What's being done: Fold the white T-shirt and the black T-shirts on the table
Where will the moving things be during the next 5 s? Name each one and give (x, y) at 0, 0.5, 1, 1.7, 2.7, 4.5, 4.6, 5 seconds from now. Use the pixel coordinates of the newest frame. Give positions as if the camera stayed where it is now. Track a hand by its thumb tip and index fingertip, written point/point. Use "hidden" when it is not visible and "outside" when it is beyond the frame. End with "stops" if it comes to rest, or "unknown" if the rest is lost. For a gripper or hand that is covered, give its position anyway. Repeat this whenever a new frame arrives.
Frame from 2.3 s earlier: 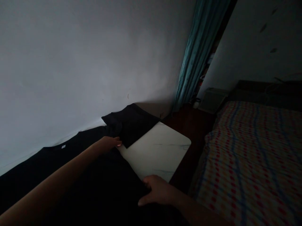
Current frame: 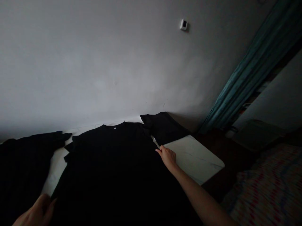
black T-shirt with white neck label: (118, 176) (117, 178) (117, 169) (117, 152) (115, 173) (119, 167) (117, 168) (116, 164)
right hand: (158, 150)/(161, 151) (170, 172)/(174, 176) (143, 134)/(142, 135) (128, 121)/(127, 121) (139, 158)/(141, 148) (157, 155)/(158, 151) (152, 153)/(155, 153) (152, 157)/(151, 154)

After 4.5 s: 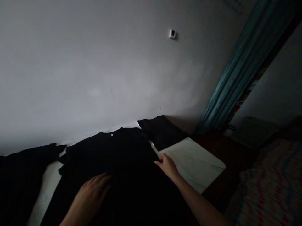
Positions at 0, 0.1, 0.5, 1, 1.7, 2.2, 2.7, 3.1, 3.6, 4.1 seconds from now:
black T-shirt with white neck label: (117, 179) (115, 180) (114, 175) (112, 173) (115, 179) (115, 182) (109, 184) (109, 180) (114, 167) (115, 162)
left hand: (104, 190)/(109, 179) (134, 168)/(140, 159) (147, 155)/(150, 149) (149, 158)/(151, 149) unknown
right hand: (157, 162)/(158, 157) (152, 160)/(155, 160) (151, 165)/(150, 161) (200, 220)/(197, 215) (158, 155)/(160, 152) (153, 154)/(154, 152) (133, 212)/(123, 211) (127, 218)/(112, 216) (124, 138)/(124, 132) (128, 130)/(128, 130)

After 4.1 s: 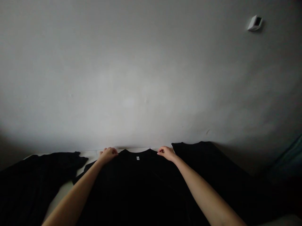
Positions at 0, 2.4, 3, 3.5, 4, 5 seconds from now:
black T-shirt with white neck label: (138, 204) outside (131, 203) (134, 211) (144, 200) (145, 200)
left hand: (116, 153)/(116, 154) outside (77, 170)/(79, 170) (72, 168)/(78, 163) unknown
right hand: (159, 153)/(159, 153) (134, 216)/(130, 213) (99, 165)/(104, 157) (95, 168)/(102, 157) (189, 155)/(182, 153) (193, 160)/(197, 152)

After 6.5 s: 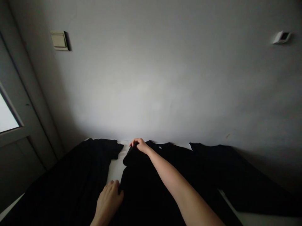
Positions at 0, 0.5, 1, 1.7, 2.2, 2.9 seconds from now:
black T-shirt with white neck label: (163, 195) (183, 201) (177, 189) (172, 183) stops
left hand: (119, 191)/(119, 190) (149, 202)/(156, 194) (156, 158)/(157, 157) (149, 141)/(150, 140) (147, 141)/(149, 142) (146, 144)/(147, 142)
right hand: (134, 147)/(133, 146) (166, 150)/(166, 151) (169, 148)/(168, 150) (167, 154)/(167, 153) (171, 155)/(171, 151) (171, 160)/(170, 150)

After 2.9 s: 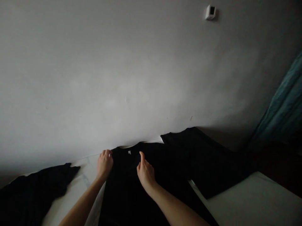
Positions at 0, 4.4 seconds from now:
black T-shirt with white neck label: (142, 198) (147, 207)
left hand: (111, 156)/(113, 153) outside
right hand: (142, 165)/(140, 153) (109, 166)/(111, 156)

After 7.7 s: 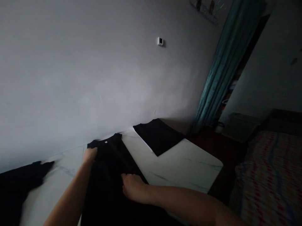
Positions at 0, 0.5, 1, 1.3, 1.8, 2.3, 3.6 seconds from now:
black T-shirt with white neck label: (116, 187) (115, 175) (115, 171) (114, 171) (115, 176) (116, 176) (119, 202)
left hand: (97, 148)/(97, 150) (120, 138)/(118, 135) (122, 130)/(119, 133) (122, 132)/(119, 133) (121, 135)/(120, 136) (118, 136)/(117, 135) (121, 155)/(121, 157)
right hand: (125, 189)/(122, 182) (126, 198)/(122, 185) (122, 186)/(118, 178) (119, 186)/(116, 179) (123, 154)/(123, 146) (121, 157)/(122, 148) (136, 222)/(133, 203)

